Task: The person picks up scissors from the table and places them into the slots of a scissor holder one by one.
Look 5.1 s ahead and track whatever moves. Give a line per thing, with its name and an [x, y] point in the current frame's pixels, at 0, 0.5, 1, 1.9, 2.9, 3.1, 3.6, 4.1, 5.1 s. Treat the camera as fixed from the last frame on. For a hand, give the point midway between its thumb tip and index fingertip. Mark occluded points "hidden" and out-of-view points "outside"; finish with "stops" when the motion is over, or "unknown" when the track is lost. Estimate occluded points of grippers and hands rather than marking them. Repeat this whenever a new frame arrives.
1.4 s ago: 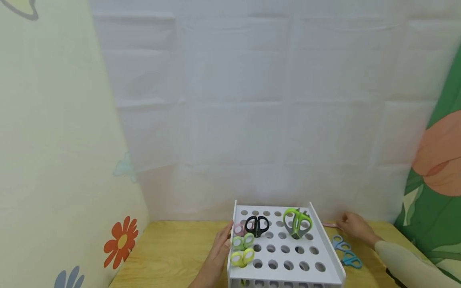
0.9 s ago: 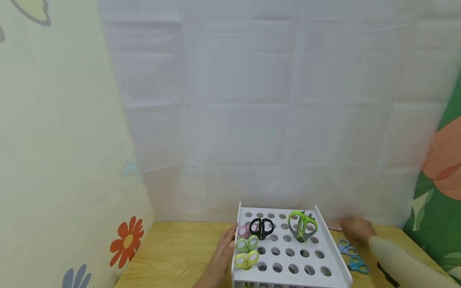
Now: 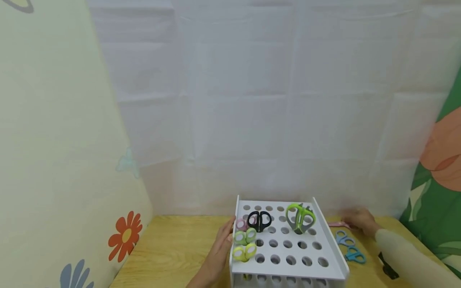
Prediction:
pink scissors: [344, 225] [344, 226] [345, 228] [340, 218] [349, 219] [350, 214] [352, 204] [347, 206] [314, 236]
right hand: [337, 217] [340, 220] [341, 222] [333, 215] [343, 213] [344, 209] [350, 199] [346, 199] [305, 235]

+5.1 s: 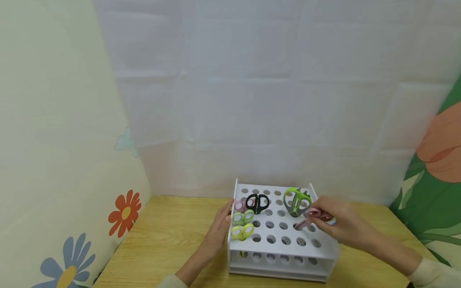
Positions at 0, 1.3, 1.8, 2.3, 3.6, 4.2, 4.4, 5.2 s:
pink scissors: [310, 220] [294, 220] [293, 221] [296, 222] stops
right hand: [301, 219] [283, 219] [281, 219] [286, 222] [330, 206] [335, 214] [338, 218] [342, 235]

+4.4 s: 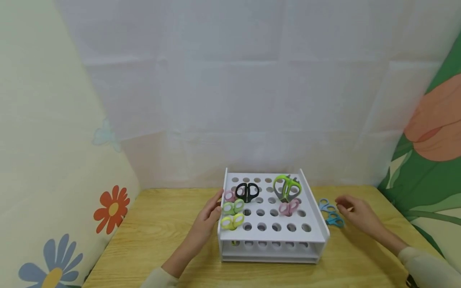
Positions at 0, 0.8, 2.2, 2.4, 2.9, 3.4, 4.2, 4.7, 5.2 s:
teal-handled scissors: [331, 222] [332, 221] [335, 223] [335, 221] [337, 217] [338, 211] [341, 189] [334, 186] [309, 198]
right hand: [328, 203] [332, 219] [336, 219] [338, 216] [341, 209] [341, 203] [346, 177] [340, 176] [314, 188]

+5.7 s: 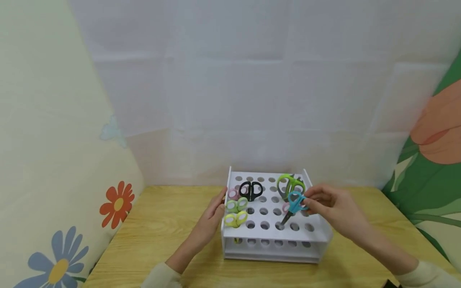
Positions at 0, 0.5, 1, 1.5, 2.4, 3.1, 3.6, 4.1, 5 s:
teal-handled scissors: [292, 209] [282, 218] [282, 219] [280, 222] stops
right hand: [296, 200] [281, 211] [276, 214] [274, 219] [277, 221] [307, 210] [320, 205] [326, 207] [327, 208]

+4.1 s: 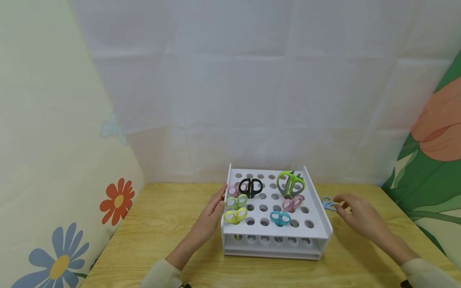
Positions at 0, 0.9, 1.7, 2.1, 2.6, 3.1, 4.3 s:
light blue scissors: [327, 205] [328, 205] [328, 204] [328, 205] [330, 204] [329, 205] [337, 192]
right hand: [325, 204] [327, 205] [323, 207] [324, 208] [326, 207] [327, 204] [338, 185]

